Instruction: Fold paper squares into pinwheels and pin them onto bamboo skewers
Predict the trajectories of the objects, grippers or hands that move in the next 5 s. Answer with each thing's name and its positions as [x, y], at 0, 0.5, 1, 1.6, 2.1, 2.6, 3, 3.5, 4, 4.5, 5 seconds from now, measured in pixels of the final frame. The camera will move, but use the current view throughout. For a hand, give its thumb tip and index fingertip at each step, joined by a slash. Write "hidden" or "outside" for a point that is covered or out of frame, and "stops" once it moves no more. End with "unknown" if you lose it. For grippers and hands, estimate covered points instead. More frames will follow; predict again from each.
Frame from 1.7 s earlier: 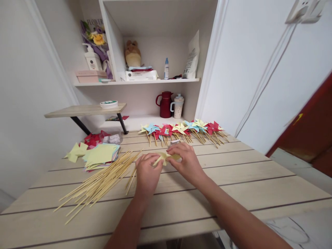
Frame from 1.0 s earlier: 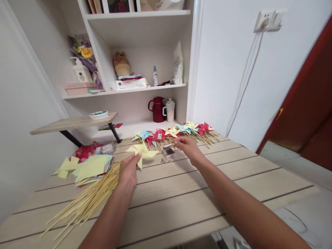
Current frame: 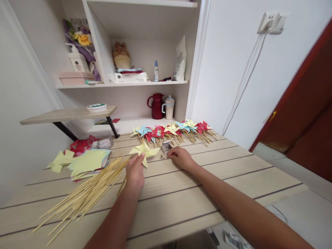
right hand: [173, 157]/[168, 157] [173, 159]/[169, 159] [171, 157]/[166, 156] [173, 158]/[169, 160] [173, 159]/[167, 159] [172, 160]/[168, 161] [170, 159]/[167, 161] [172, 160]/[165, 160] [175, 161]/[170, 164] [173, 161]/[165, 164] [176, 163]/[171, 166]

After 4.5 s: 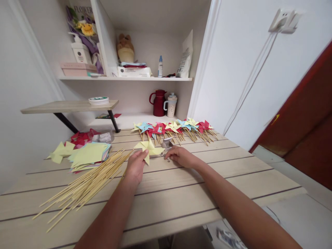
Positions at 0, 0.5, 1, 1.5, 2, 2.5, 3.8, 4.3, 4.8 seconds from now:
right hand: [173, 157]/[165, 160] [175, 160]/[171, 162] [175, 161]/[172, 162] [174, 162]/[172, 162] [174, 162]/[172, 162] [174, 163]/[171, 162] stops

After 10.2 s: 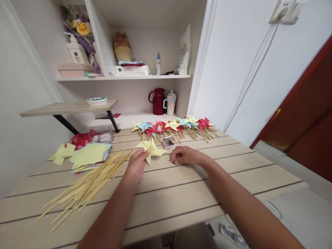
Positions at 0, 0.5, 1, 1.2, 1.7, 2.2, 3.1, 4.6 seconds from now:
right hand: [177, 164]/[174, 163] [177, 164]/[173, 163] [176, 165]/[173, 163] [176, 165]/[173, 164] [173, 158]/[172, 159] [174, 160]/[173, 159] [173, 163]/[172, 162] [165, 150]/[166, 152]

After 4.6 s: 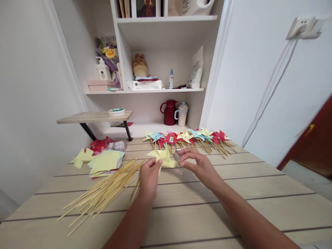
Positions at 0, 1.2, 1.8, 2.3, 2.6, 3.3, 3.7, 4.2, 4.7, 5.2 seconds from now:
yellow paper pinwheel: [163, 158] [172, 157] [173, 158] [173, 157] [172, 157] [173, 158] [174, 158] [175, 161] [176, 164] [176, 165]
left hand: [163, 160]/[162, 160] [171, 162]/[171, 164] [172, 163]/[173, 166] [171, 163]/[172, 165] stops
right hand: [179, 163]/[180, 165] [176, 164]/[176, 165] [177, 163]/[178, 165] [177, 163]/[178, 165] [177, 163]/[178, 165] [176, 162]/[176, 164] [177, 162]/[180, 160] [177, 162]/[175, 148] [177, 163]/[175, 161] [176, 162]/[175, 161]

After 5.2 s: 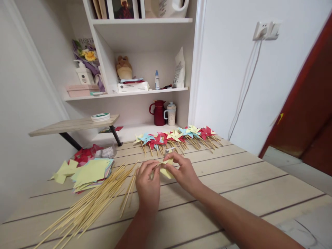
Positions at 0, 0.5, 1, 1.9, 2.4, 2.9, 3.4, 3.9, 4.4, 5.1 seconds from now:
yellow paper pinwheel: [164, 167] [164, 167] [162, 169] [164, 167] [165, 165] [163, 164] [165, 162] [168, 170] [171, 159] [180, 150]
left hand: [158, 166]/[161, 166] [158, 165]/[157, 164] [158, 166]/[159, 164] [157, 164]/[158, 164] [160, 164]/[159, 164] [157, 163]/[156, 163] [156, 165]/[157, 165] [158, 171]/[163, 168] [162, 167]/[160, 157] [127, 158]/[132, 157]
right hand: [164, 164]/[164, 163] [164, 164]/[164, 163] [167, 165]/[165, 165] [163, 164]/[163, 162] [166, 162]/[164, 159] [164, 163]/[161, 155] [163, 167]/[166, 158] [167, 166]/[168, 168] [170, 158]/[172, 157] [178, 152]/[180, 149]

